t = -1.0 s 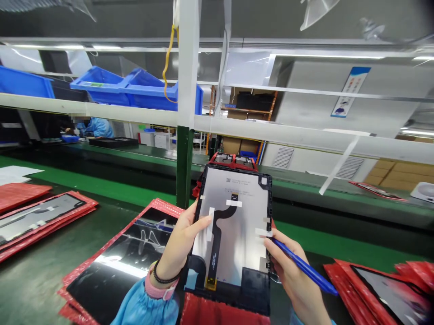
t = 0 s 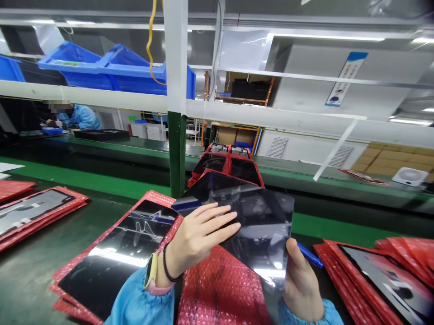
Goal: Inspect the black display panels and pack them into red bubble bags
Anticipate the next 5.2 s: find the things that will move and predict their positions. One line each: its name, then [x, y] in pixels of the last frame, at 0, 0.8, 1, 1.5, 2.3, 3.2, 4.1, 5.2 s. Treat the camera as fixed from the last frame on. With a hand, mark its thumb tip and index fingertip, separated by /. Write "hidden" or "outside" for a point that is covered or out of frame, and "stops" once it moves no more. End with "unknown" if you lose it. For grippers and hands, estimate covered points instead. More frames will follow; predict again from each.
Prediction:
blue pen: [309, 255] [333, 291] [326, 287] [285, 264] [289, 282] [326, 291] [311, 282] [274, 276]
black display panel: [241, 226] [267, 219] [259, 224] [211, 200] [214, 201] [206, 222] [217, 245] [220, 249]
left hand: [219, 231]/[249, 230] [204, 200]/[203, 208] [202, 199]/[201, 202] [180, 204]/[181, 207] [173, 194]/[172, 199] [166, 185]/[164, 187] [170, 191]/[179, 195] [178, 204]/[186, 208]
right hand: [286, 237]/[267, 239] [309, 269]/[279, 245] [310, 265]/[279, 234] [254, 245]/[267, 209] [253, 262]/[256, 212] [278, 257]/[267, 246] [265, 249]/[253, 242] [239, 272]/[278, 224]

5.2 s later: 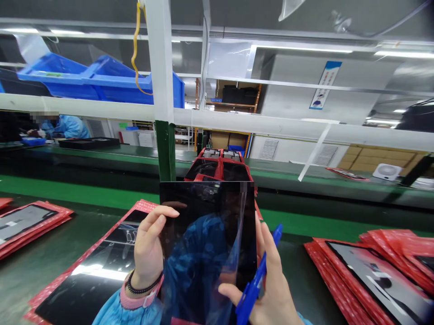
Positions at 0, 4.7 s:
black display panel: [207, 255] [245, 267]
left hand: [164, 213]/[173, 216] [203, 236]/[214, 209]

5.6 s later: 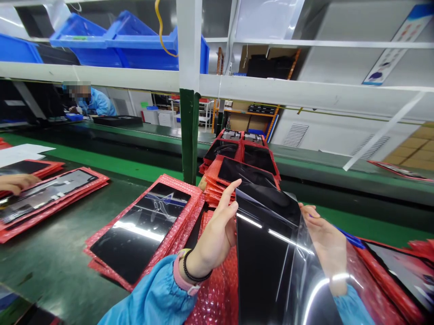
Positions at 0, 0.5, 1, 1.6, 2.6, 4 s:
blue pen: [346, 237] [347, 236] [337, 231] [294, 246] [292, 265] [289, 299]
black display panel: [278, 262] [279, 262] [275, 265] [250, 277] [203, 280] [141, 230]
red bubble bag: [218, 293] [218, 293] [218, 293] [218, 293] [207, 293] [143, 232]
left hand: [238, 201]/[240, 181] [238, 200]/[240, 181] [235, 196]/[239, 179] [204, 235]/[203, 227] [197, 254]/[197, 230] [200, 280]/[203, 263]
right hand: [308, 217]/[319, 213] [314, 206]/[314, 205] [303, 205]/[309, 198] [271, 230]/[280, 232] [277, 248]/[275, 241] [263, 270]/[262, 284]

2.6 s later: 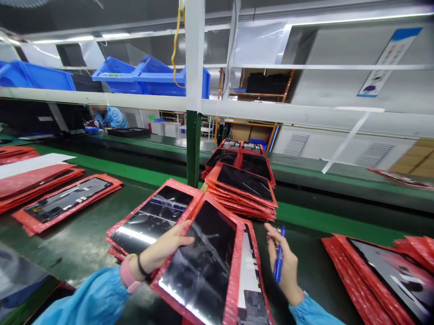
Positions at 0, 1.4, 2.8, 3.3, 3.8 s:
blue pen: [279, 255] [274, 279] [290, 271] [324, 246] [295, 230]
black display panel: [202, 262] [154, 217] stops
black display panel: [252, 275] [252, 275] [236, 265] [240, 218] [231, 204]
red bubble bag: [205, 262] [156, 218] stops
left hand: [198, 238]/[198, 221] [199, 259]/[203, 249] [230, 253]/[231, 233] [226, 191]/[224, 177] [215, 184]/[214, 174]
right hand: [267, 241]/[266, 236] [253, 256]/[253, 270] [269, 252]/[274, 272] [292, 215]/[278, 212] [256, 205]/[261, 217]

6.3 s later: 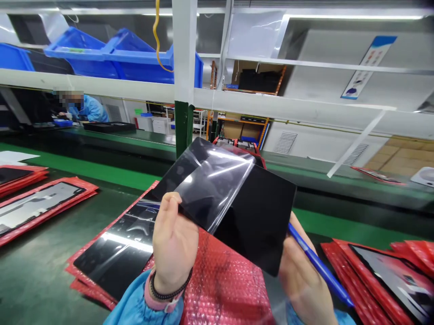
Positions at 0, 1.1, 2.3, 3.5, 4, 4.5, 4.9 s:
blue pen: [319, 265] [310, 282] [363, 310] [313, 300] [294, 284] [345, 290] [398, 296]
black display panel: [225, 200] [221, 197] [218, 224] [231, 248] [232, 250] [246, 256] [271, 262]
left hand: [174, 196]/[180, 196] [163, 189]/[171, 186] [165, 188]/[166, 193] [189, 203]/[192, 221] [191, 217]/[204, 229] [211, 231]/[225, 236] [223, 242]/[187, 199]
right hand: [283, 236]/[284, 208] [265, 260]/[271, 208] [288, 251]/[277, 257] [257, 285]/[252, 236] [250, 274]/[289, 271] unknown

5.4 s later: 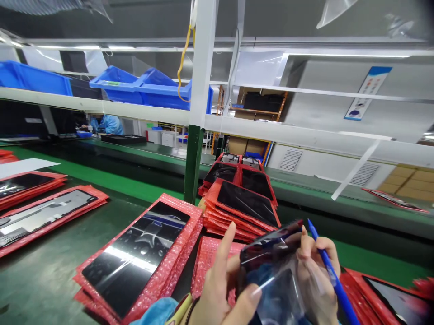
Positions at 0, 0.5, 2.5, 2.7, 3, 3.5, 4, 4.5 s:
blue pen: [332, 271] [329, 268] hidden [322, 258] [329, 266] [325, 265] [313, 254] [309, 251]
black display panel: [275, 275] [284, 279] [261, 280] [261, 279] [261, 278] [262, 280] [261, 282] [261, 285]
left hand: [255, 285]/[222, 219] [255, 309]/[247, 241] [227, 222]/[227, 204] [228, 225]/[228, 207] [229, 231]/[231, 213] [231, 237]/[235, 218] [227, 218]/[228, 205] [226, 217]/[228, 205]

